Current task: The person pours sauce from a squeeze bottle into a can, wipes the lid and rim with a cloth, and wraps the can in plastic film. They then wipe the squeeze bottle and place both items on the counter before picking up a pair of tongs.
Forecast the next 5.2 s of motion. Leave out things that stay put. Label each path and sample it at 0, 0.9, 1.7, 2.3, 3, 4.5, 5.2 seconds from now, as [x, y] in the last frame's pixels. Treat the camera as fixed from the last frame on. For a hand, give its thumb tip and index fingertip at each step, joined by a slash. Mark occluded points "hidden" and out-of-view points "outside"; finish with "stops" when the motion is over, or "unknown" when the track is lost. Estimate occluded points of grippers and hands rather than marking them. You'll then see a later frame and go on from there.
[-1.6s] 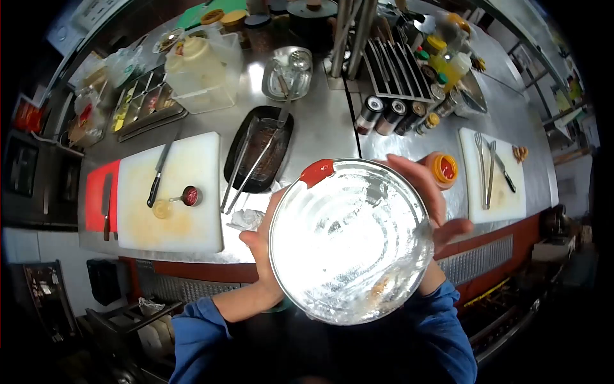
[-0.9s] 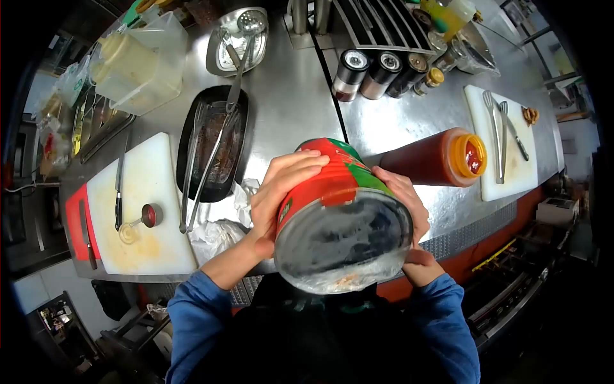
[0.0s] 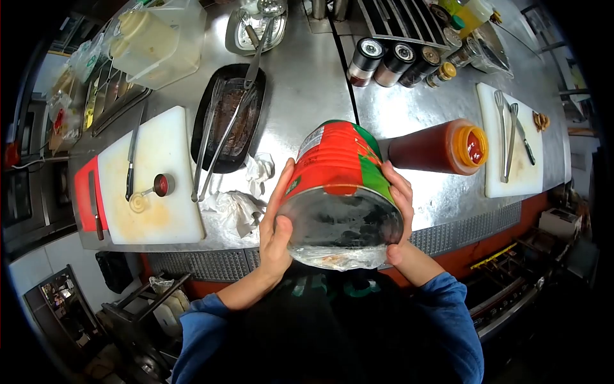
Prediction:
large red and green tin can: [340, 196] [333, 179] [339, 195] [334, 203] [331, 237] [337, 237] [339, 221]
clear plastic film: [338, 257] [333, 240] [340, 254] [334, 266] [322, 279] [327, 277] [336, 267]
left hand: [286, 218]/[290, 165] [279, 195]/[283, 155] [293, 221]/[284, 163] [303, 261]/[285, 186] [289, 229]/[292, 197] [291, 201]/[304, 182] [261, 177]/[258, 163]
right hand: [394, 260]/[395, 187] [391, 258]/[389, 166] [396, 264]/[386, 166] [383, 284]/[398, 206] [405, 275]/[384, 207] [435, 173]/[352, 179] [516, 208]/[437, 187]

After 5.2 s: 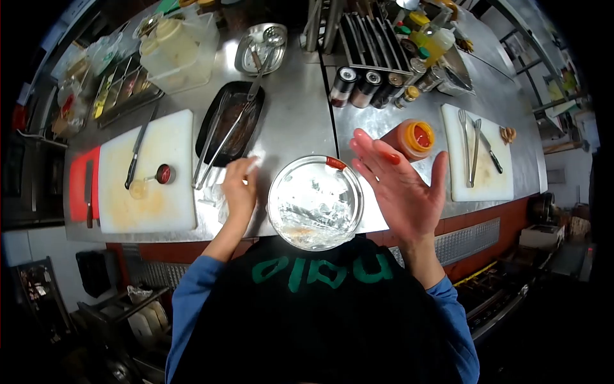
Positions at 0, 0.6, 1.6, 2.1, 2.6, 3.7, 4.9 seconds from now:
large red and green tin can: [316, 202] [316, 202] [316, 202] [316, 202] [316, 202] [316, 202] [304, 195]
small crumpled white paper towel: [252, 166] [331, 140] [307, 131] [197, 168] [216, 198] [346, 101] [363, 181]
clear plastic film: [312, 232] [312, 232] [312, 232] [312, 232] [312, 232] [312, 232] [289, 223]
left hand: [254, 170]/[254, 157] [314, 133]/[326, 122] [312, 141]/[300, 127] [196, 174]/[187, 162] [228, 198]/[219, 194] [279, 162]/[256, 139] [264, 163]/[266, 157]
right hand: [448, 158]/[377, 137] [321, 179]/[337, 101] [332, 177]/[332, 142] [345, 197]/[335, 156] [341, 205]/[335, 163] [345, 108]/[332, 82] [362, 188]/[356, 175]

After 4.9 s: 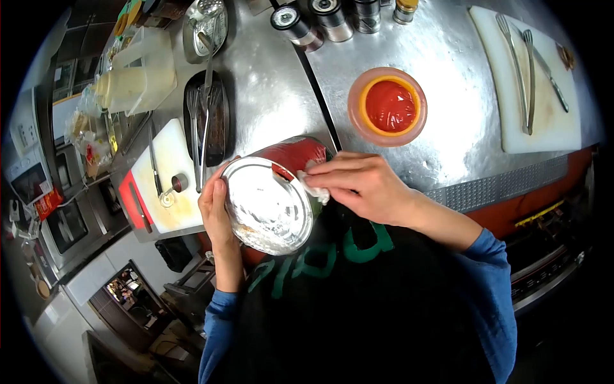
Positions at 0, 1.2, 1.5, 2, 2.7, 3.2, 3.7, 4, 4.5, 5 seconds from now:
large red and green tin can: [273, 195] [284, 196] [287, 195] [292, 190] [293, 189] [299, 188] stops
small crumpled white paper towel: [315, 187] [292, 161] [297, 166] [288, 149] [256, 186] [230, 217] [189, 202] [188, 204] [182, 231] hidden
large crumpled white paper towel: [213, 213] [213, 213] [213, 213] [213, 213] [213, 213] [213, 213] [224, 197] [207, 221] [153, 252] [243, 184]
clear plastic film: [257, 233] [269, 230] [270, 230] [272, 229] [273, 230] stops
left hand: [219, 179]/[228, 163] [238, 172]/[244, 156] [236, 173]/[244, 157] [238, 169]/[245, 155] [238, 169]/[244, 155] [202, 207]/[205, 202] [236, 182]/[217, 194] [211, 206]/[209, 199] [169, 209]/[168, 197] [273, 174]/[259, 140]
right hand: [326, 186]/[306, 179] [315, 187]/[301, 167] [322, 184]/[310, 172] [258, 148]/[284, 139] [301, 176]/[302, 168] [197, 200]/[223, 190] [189, 198]/[182, 194] [196, 204]/[190, 200] [190, 243]/[159, 231] [392, 245]/[418, 207]

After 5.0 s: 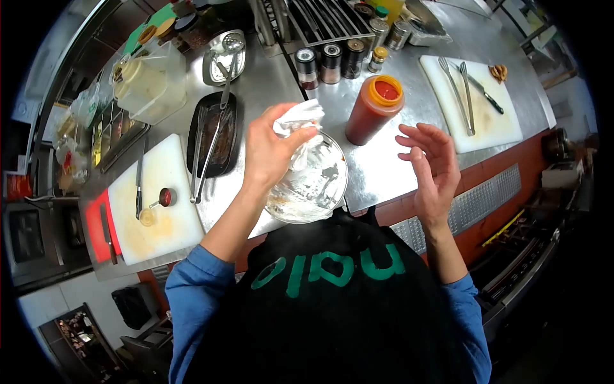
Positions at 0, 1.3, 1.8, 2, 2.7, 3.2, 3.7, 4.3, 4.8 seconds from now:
large crumpled white paper towel: [300, 125] [294, 128] [295, 161] [308, 167] [382, 139] [350, 134] [352, 138] [350, 146] hidden
left hand: [315, 131]/[303, 111] [281, 161]/[281, 123] [288, 160]/[278, 134] [294, 171]/[279, 148] [313, 175]/[268, 133] [313, 179]/[283, 143] [307, 177]/[274, 142] [301, 165]/[280, 138] [298, 164]/[278, 139]
right hand: [410, 151]/[416, 127] [367, 174]/[358, 158] [373, 170]/[365, 160] [363, 191]/[366, 173] [380, 154]/[380, 131] [349, 144]/[342, 131] [349, 143]/[342, 130] [335, 154]/[332, 140] [338, 153]/[335, 142]

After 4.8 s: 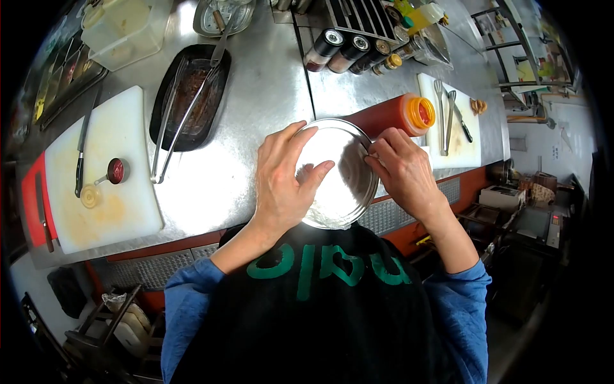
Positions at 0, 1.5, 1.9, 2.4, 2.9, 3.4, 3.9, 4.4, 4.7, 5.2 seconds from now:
large crumpled white paper towel: hidden [409, 170] [373, 190] [323, 143] [372, 156] [240, 163] [121, 284] [91, 328] [56, 304] [51, 311]
left hand: [331, 165]/[312, 129] [300, 141]/[278, 112] [366, 173]/[377, 164] [337, 160]/[335, 127] [373, 162]/[380, 145] [253, 148]/[221, 134] [126, 270]/[153, 229] [89, 331]/[83, 316] [57, 315]/[56, 299] [51, 318]/[50, 311]
right hand: [371, 162]/[375, 152] [427, 138]/[423, 134] [390, 163]/[397, 151] [413, 229]/[416, 166] [413, 199]/[416, 165] [358, 205]/[372, 167] [288, 330]/[286, 313] [98, 334]/[70, 319] [61, 308]/[44, 291] [33, 279]/[26, 267]

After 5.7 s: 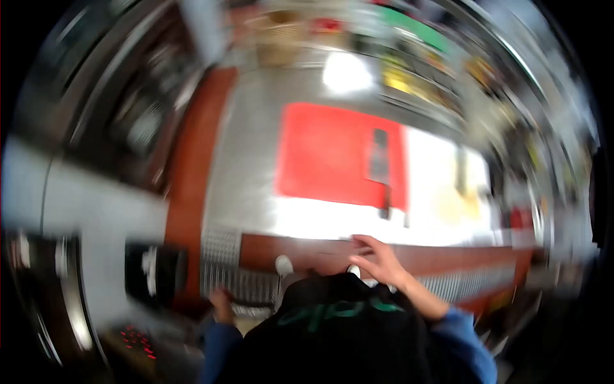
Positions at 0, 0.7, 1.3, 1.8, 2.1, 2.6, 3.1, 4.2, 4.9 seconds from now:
clear plastic film: [528, 224] [528, 224] [528, 224] [535, 222] [545, 224] [536, 223] [539, 226] [530, 219] [526, 223]
left hand: [226, 286]/[222, 288] [514, 271]/[514, 262] [520, 231]/[516, 225] [526, 219]/[527, 217] [540, 218]/[539, 216] [524, 217]/[523, 214] [531, 228]/[535, 221] [526, 199]/[524, 199] [533, 203]/[527, 194]
right hand: [353, 259]/[355, 238] [508, 279]/[498, 266] [514, 258]/[512, 260] [529, 243]/[531, 242] [531, 235]/[538, 230] [530, 235]/[534, 232] [533, 234]/[535, 233] [534, 217]/[532, 217] [537, 229]/[531, 223]

